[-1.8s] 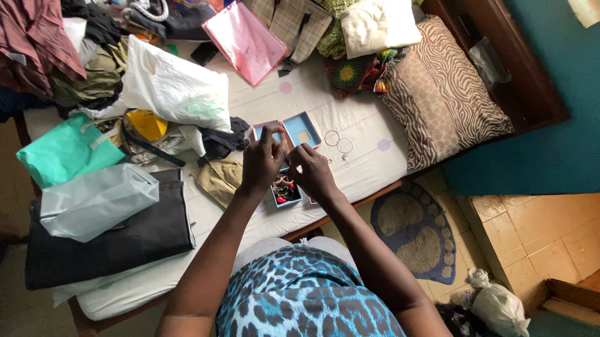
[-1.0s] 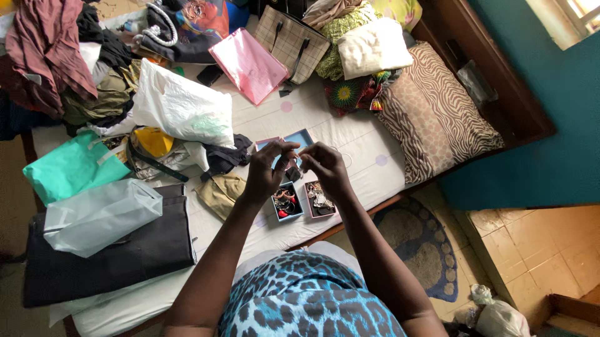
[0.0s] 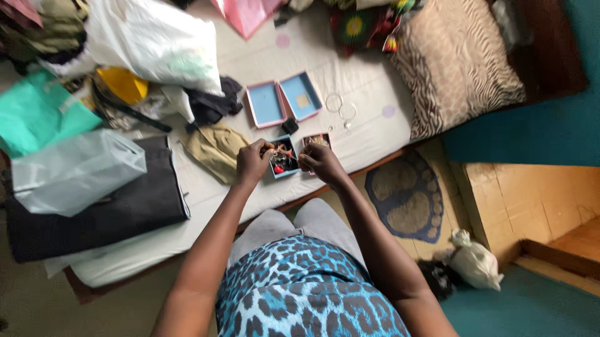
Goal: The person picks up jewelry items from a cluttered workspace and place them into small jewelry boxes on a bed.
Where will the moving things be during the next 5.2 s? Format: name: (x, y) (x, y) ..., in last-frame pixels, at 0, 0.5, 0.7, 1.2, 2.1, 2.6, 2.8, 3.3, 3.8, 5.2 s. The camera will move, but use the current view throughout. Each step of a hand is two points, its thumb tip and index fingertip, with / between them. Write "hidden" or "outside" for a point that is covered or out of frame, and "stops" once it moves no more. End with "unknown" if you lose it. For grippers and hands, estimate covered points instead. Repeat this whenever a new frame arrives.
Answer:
left hand: (273, 150)/(271, 147) (268, 169)/(266, 166) (270, 172)/(269, 169) (278, 169)/(278, 166) (307, 157)/(311, 151) (315, 156)/(313, 148) (313, 156)/(312, 155) (304, 162)/(304, 163) (278, 165)/(275, 165) (296, 161)/(297, 154)
right hand: (301, 156)/(303, 161) (294, 155)/(295, 158) (291, 156)/(291, 157) (294, 163)/(295, 158) (312, 148)/(316, 149) (316, 160)/(319, 162) (320, 162)/(322, 161) (328, 156)/(331, 156) (318, 154)/(321, 156) (308, 150)/(308, 148)

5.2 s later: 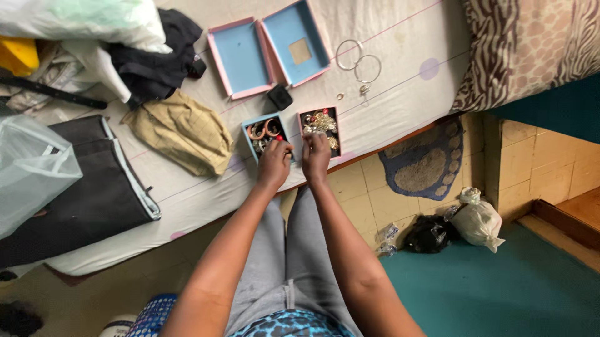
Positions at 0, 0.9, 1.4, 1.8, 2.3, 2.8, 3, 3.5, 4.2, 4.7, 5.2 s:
small gold ring: (339, 96) (349, 99) (354, 100) (330, 104) hidden hidden hidden hidden hidden hidden hidden
small silver dangling earring: (364, 92) (364, 92) (364, 92) (360, 96) (319, 130) hidden hidden hidden hidden hidden hidden
left hand: (288, 155)/(290, 147) (362, 96)/(366, 85) (369, 97)/(361, 93) (349, 98)/(342, 100) (271, 142)/(270, 145) (264, 152)/(263, 147) (260, 148)/(276, 149) (270, 150)/(279, 147) (268, 155)/(278, 138) (256, 155)/(262, 137) (253, 165)/(271, 141)
right hand: (306, 140)/(306, 137) (364, 109)/(368, 106) (366, 104)/(373, 97) (360, 93)/(363, 95) (317, 137)/(320, 125) (286, 160)/(290, 163) (270, 173)/(273, 174) (291, 155)/(289, 157) (294, 143)/(289, 143) (283, 132)/(281, 125) (284, 143)/(282, 141)

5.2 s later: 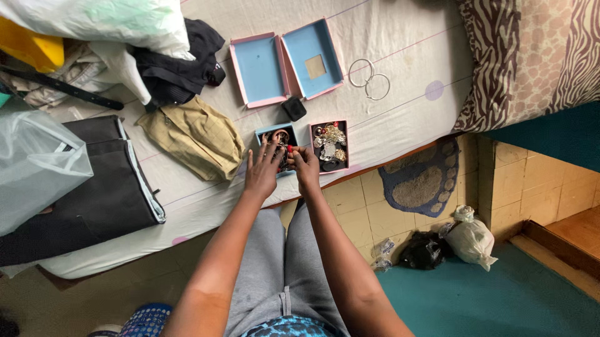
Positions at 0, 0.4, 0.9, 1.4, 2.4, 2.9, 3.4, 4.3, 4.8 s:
pink box lid with window: (312, 59) (312, 59) (312, 59) (312, 59) (312, 59) (312, 59) (312, 59) (312, 59) (316, 111)
pair of silver hoops: (369, 80) (369, 80) (369, 78) (378, 91) (280, 156) (280, 156) hidden hidden hidden
left hand: (264, 171)/(283, 149) (294, 159)/(303, 150) (344, 138)/(349, 130) (346, 141)/(350, 134) (269, 175)/(268, 162) (277, 185)/(275, 166) (307, 157)/(300, 126) (313, 122)/(300, 96) (291, 121)/(283, 115)
right hand: (295, 152)/(292, 149) (330, 143)/(329, 143) (363, 105)/(364, 88) (374, 108)/(376, 102) (291, 159)/(293, 156) (291, 170)/(293, 167) (311, 154)/(312, 145) (322, 109)/(315, 101) (343, 138)/(342, 139)

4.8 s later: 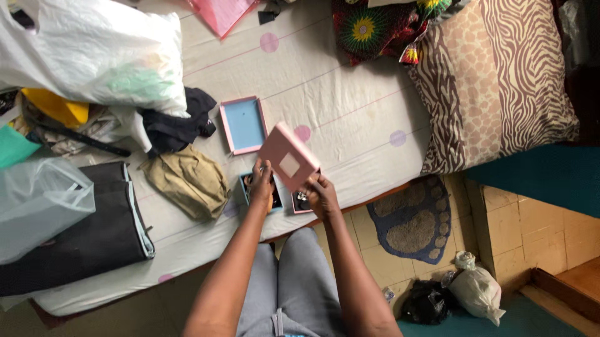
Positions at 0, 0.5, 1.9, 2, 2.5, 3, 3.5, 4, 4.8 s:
pink box lid with window: (289, 156) (309, 196) (309, 186) (302, 182) (315, 186) stops
plain pink box lid: (244, 124) (244, 124) (244, 124) (244, 124) (233, 127) (259, 193) (261, 190) (267, 191) (305, 182)
small black ring box: (272, 154) (272, 154) (272, 154) (272, 154) (272, 154) (272, 154) (272, 154) (281, 147) (306, 198)
left hand: (267, 165)/(263, 161) (297, 196)/(284, 178) (303, 198)/(298, 180) (288, 184)/(283, 166) (211, 169)/(203, 163) (253, 200)/(237, 181) (260, 195)/(246, 190) (263, 197)/(256, 186) (293, 188)/(285, 177)
right hand: (309, 179)/(310, 179) (321, 211)/(327, 206) (313, 196)/(322, 175) (304, 182)/(306, 164) (256, 126)/(254, 122) (275, 188)/(270, 181) (279, 185)/(276, 174) (280, 158)/(278, 136) (305, 208)/(304, 183)

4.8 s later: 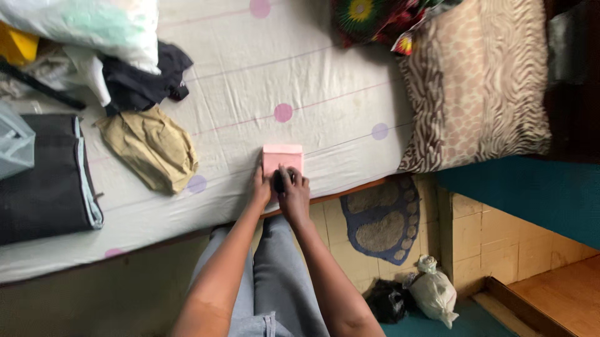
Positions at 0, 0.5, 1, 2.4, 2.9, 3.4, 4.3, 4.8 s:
small black ring box: (281, 179) (285, 175) (290, 169) stops
left hand: (269, 171)/(262, 158) (264, 193)/(260, 168) (137, 325)/(80, 310) outside outside unknown
right hand: (279, 191)/(281, 164) (283, 208)/(279, 184) (145, 312)/(105, 300) outside outside outside unknown

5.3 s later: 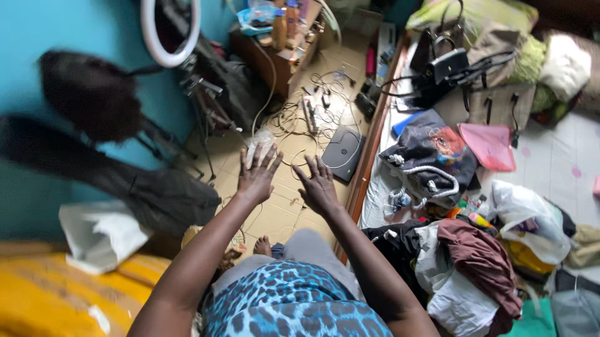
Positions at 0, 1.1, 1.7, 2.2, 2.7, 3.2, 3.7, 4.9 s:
left hand: (272, 186)/(282, 151) (320, 43)/(334, 18) outside outside outside outside outside outside
right hand: (300, 191)/(293, 165) (341, 47)/(337, 24) outside outside outside outside outside outside

